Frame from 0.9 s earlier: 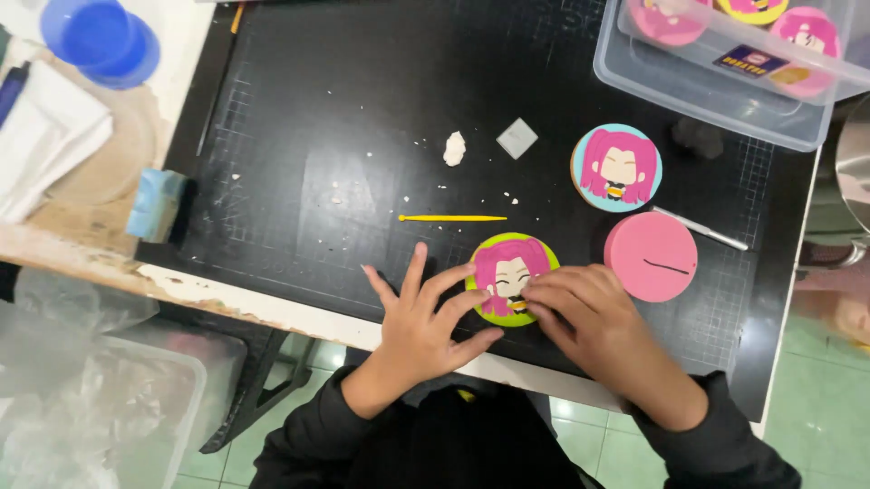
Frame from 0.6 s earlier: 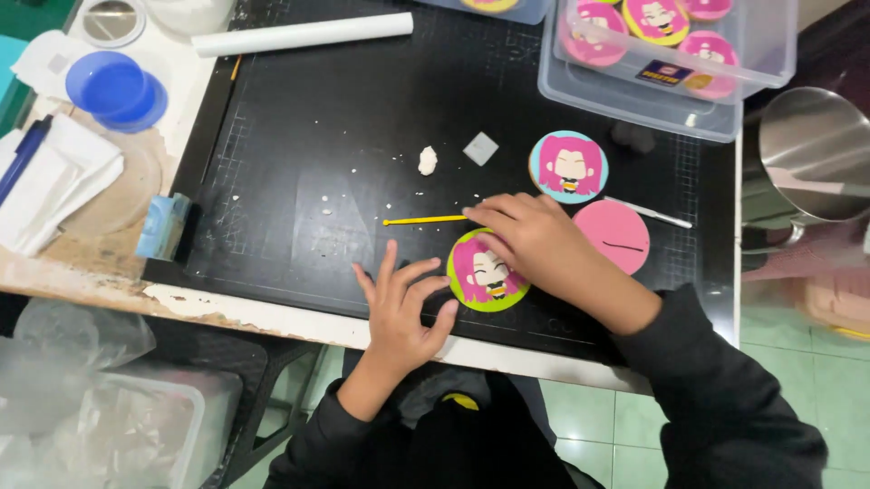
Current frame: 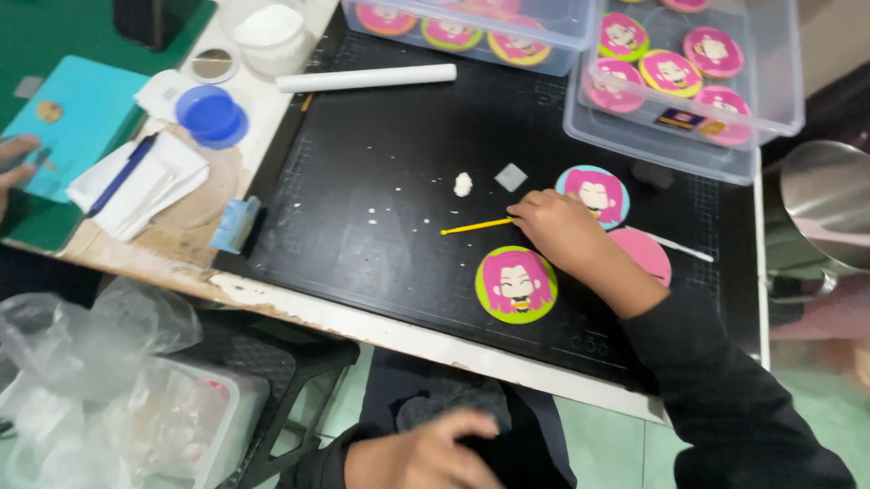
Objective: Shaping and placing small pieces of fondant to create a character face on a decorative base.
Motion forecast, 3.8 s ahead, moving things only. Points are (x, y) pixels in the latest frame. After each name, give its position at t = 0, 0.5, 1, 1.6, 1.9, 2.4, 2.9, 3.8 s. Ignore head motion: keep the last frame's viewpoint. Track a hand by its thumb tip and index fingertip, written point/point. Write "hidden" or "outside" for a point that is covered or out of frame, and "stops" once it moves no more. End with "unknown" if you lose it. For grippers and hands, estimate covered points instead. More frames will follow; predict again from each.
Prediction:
thin black paintbrush: (287, 147) (287, 147) (273, 159) (464, 224) (615, 332) (603, 356) (580, 350) (581, 365)
left hand: (449, 465)/(464, 455) outside outside/(1, 162) outside (477, 371)/(458, 385) (483, 323)/(484, 305) (481, 325)/(482, 307) (480, 323)/(473, 309)
right hand: (516, 222)/(508, 213) (317, 148)/(293, 153) (294, 130)/(293, 143) (418, 212)/(404, 197) (584, 311)/(571, 306) (565, 320)/(570, 324) (549, 318)/(555, 326) (530, 319)/(544, 325)

